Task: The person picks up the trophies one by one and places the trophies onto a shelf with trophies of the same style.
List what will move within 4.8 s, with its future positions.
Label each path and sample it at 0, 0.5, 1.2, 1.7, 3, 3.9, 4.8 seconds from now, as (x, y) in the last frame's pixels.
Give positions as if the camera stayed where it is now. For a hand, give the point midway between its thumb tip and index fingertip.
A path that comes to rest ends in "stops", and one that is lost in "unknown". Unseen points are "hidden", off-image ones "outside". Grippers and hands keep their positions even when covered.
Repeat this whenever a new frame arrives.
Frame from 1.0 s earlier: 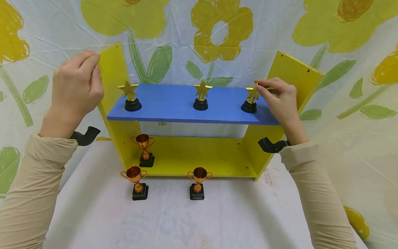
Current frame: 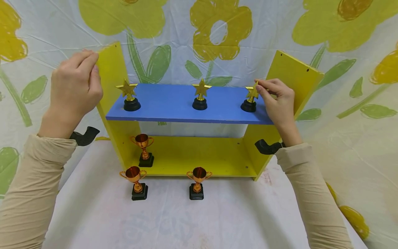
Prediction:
right hand: (263, 84) (269, 83) (271, 82) (270, 82) (272, 78) (270, 84) (259, 97)

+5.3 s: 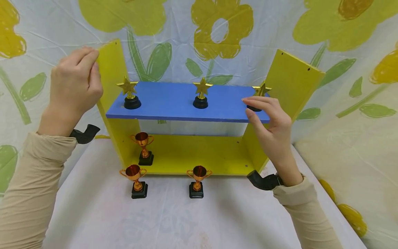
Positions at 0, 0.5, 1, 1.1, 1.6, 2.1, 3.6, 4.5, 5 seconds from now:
right hand: (252, 106) (238, 124) (228, 141) (226, 144) (219, 155) (211, 162) (203, 173) (202, 172) (201, 170)

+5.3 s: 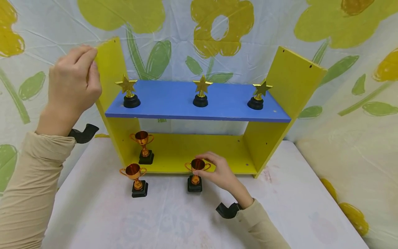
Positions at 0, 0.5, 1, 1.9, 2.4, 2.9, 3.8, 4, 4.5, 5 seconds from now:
bronze cup trophy: (197, 174) (196, 171) (195, 167) (192, 159) (192, 152) (192, 151) stops
right hand: (201, 166) (200, 162) (200, 157) (197, 149) (197, 142) (198, 140) (197, 138) (197, 137) stops

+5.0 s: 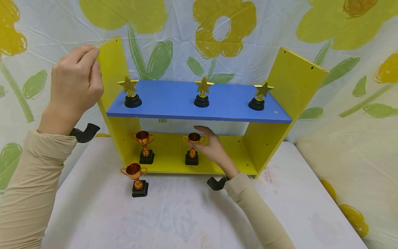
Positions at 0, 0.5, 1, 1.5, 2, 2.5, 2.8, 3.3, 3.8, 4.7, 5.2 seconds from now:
bronze cup trophy: (137, 180) (137, 180) (137, 180) (137, 180) (137, 180) (137, 180) (137, 180) (137, 180) (137, 180) (139, 180) (147, 178)
right hand: (198, 135) (197, 137) (188, 145) (176, 152) (161, 159) (148, 164) (143, 165) (138, 170) (137, 171) (139, 170) (147, 167)

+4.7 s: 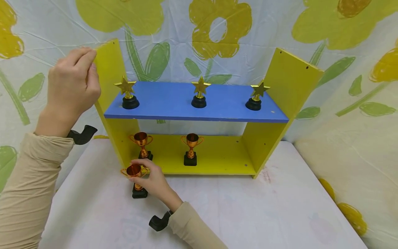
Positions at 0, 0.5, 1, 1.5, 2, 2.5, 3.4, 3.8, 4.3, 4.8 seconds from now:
bronze cup trophy: (137, 181) (145, 179) (153, 177) (164, 176) (174, 173) (186, 172) (210, 165) (222, 162) (232, 159) (237, 156)
right hand: (137, 171) (146, 168) (154, 167) (166, 165) (177, 162) (189, 161) (216, 153) (227, 151) (239, 148) (245, 144)

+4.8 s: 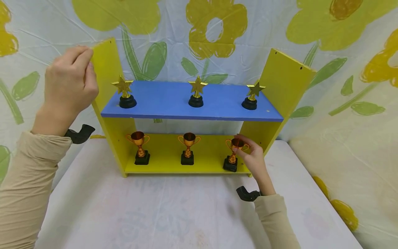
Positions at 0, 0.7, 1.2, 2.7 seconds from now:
bronze cup trophy: (234, 154) (237, 151) (238, 150) (243, 148)
right hand: (241, 142) (244, 139) (246, 139) (252, 140)

